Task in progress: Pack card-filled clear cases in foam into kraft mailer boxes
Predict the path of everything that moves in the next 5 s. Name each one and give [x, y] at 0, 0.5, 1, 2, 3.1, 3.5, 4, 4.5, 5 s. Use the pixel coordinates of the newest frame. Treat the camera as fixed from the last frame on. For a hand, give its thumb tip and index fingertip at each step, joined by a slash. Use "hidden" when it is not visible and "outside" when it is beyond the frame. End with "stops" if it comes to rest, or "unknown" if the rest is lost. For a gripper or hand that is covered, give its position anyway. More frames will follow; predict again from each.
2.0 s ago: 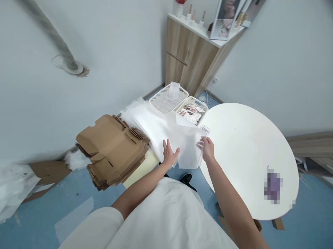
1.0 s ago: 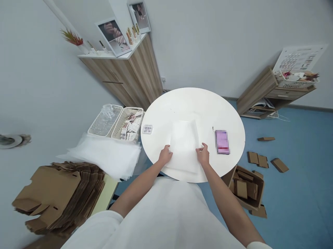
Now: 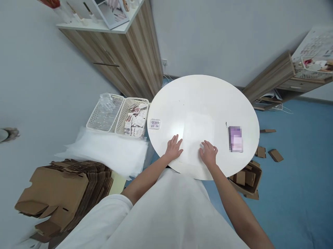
white foam sheet: [198, 138] [198, 138] [198, 138] [198, 138] [198, 138] [198, 144] stops
clear case with cards: [155, 124] [155, 124] [157, 126] [197, 155] [194, 160] [194, 162] [193, 160] [194, 162] hidden
left hand: [182, 150]/[182, 141] [156, 134]/[150, 127] [156, 134]/[152, 127] [190, 163]/[193, 156] [188, 166]/[193, 159] [188, 170]/[192, 162] [189, 169]/[193, 158] [187, 164]/[192, 160] [187, 156]/[188, 155]
right hand: [201, 149]/[201, 144] [165, 135]/[165, 128] [161, 133]/[162, 125] [206, 166]/[202, 158] [198, 167]/[196, 163] [197, 172]/[196, 165] [198, 165]/[195, 160] [200, 169]/[198, 161] [204, 161]/[201, 160]

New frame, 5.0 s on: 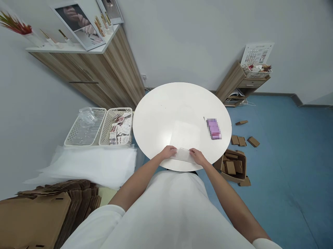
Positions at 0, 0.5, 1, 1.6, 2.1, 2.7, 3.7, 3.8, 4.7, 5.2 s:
white foam sheet: [185, 142] [185, 141] [185, 140] [181, 143] [181, 143] [182, 143] [178, 141] [178, 141] [173, 145] [174, 144]
left hand: [176, 152]/[177, 151] [183, 155]/[186, 149] [181, 153]/[184, 149] [176, 159]/[180, 153] [174, 148]/[175, 146] [179, 156]/[181, 147] [180, 161]/[183, 146] [179, 163]/[184, 150] [169, 151]/[159, 149] [170, 153]/[168, 154]
right hand: [191, 152]/[189, 152] [192, 151]/[189, 151] [187, 161]/[185, 155] [186, 158]/[184, 155] [186, 146]/[185, 143] [193, 150]/[198, 145] [184, 148]/[183, 146] [185, 149]/[183, 145] [182, 154]/[179, 147] [181, 155]/[179, 147]

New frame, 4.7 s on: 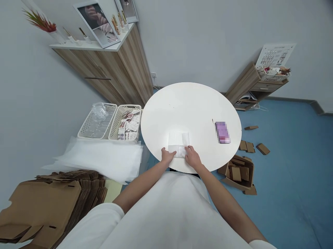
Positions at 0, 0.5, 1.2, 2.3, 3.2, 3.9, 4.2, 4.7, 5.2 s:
white foam sheet: [178, 145] [180, 144] [180, 143] [180, 151] [181, 146] [180, 145] [167, 137] [151, 124] [150, 122]
left hand: [175, 151]/[164, 148] [175, 153]/[173, 154] [183, 164]/[185, 162] [180, 161]/[181, 153] [177, 147]/[175, 144] [176, 149]/[175, 144] [164, 142]/[161, 137] [150, 131]/[146, 125] [150, 130]/[146, 124]
right hand: [188, 156]/[185, 148] [187, 156]/[185, 148] [182, 151]/[183, 150] [183, 164]/[180, 154] [185, 145]/[188, 141] [185, 154]/[183, 146] [171, 145]/[170, 137] [152, 132]/[152, 124] [151, 131]/[152, 122]

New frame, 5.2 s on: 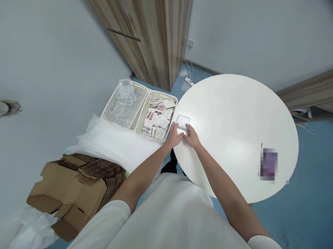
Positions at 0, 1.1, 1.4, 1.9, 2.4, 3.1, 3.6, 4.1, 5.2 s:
kraft mailer box: [69, 195] [69, 195] [69, 195] [69, 195] [72, 196] [67, 195] [53, 200] [111, 171] [231, 160]
left hand: [183, 134]/[178, 124] [174, 172]/[171, 164] [148, 188]/[145, 180] [97, 220]/[94, 208] [92, 216]/[95, 210] [82, 216]/[67, 209] [64, 218]/[25, 228] [96, 185]/[95, 175] [208, 160]/[206, 158]
right hand: [184, 136]/[186, 124] [185, 166]/[181, 161] [161, 179]/[158, 174] [107, 200]/[97, 196] [97, 188]/[92, 184] [75, 187]/[76, 181] [40, 216]/[47, 197] [130, 188]/[130, 178] [254, 181]/[254, 174]

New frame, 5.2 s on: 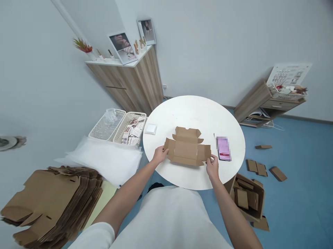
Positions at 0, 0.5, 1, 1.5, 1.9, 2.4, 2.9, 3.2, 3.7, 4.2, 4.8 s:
left hand: [168, 150]/[168, 151] [170, 152]/[169, 150] [175, 166]/[180, 159] [175, 163]/[182, 146] [176, 163]/[183, 146] [168, 160]/[161, 145] [166, 154]/[168, 150] [172, 155]/[172, 151] [169, 154]/[169, 154] [174, 165]/[173, 147] [175, 165]/[176, 147]
right hand: [207, 159]/[209, 156] [204, 163]/[207, 158] [199, 142]/[200, 139] [196, 147]/[193, 144] [190, 157]/[194, 147] [185, 167]/[188, 148] unknown

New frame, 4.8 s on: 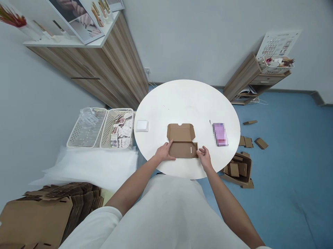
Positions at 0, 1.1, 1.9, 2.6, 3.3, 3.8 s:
white foam sheet: [142, 126] [142, 126] [142, 126] [140, 125] [155, 134] [186, 144]
left hand: [175, 160]/[173, 141] [180, 159]/[171, 144] [175, 156]/[167, 143] [142, 130]/[138, 128] [151, 137]/[150, 137] [181, 147]/[181, 145]
right hand: [199, 151]/[204, 146] [194, 151]/[198, 147] [191, 151]/[202, 143] [145, 129]/[150, 125] [159, 138]/[161, 136] [192, 149]/[191, 147]

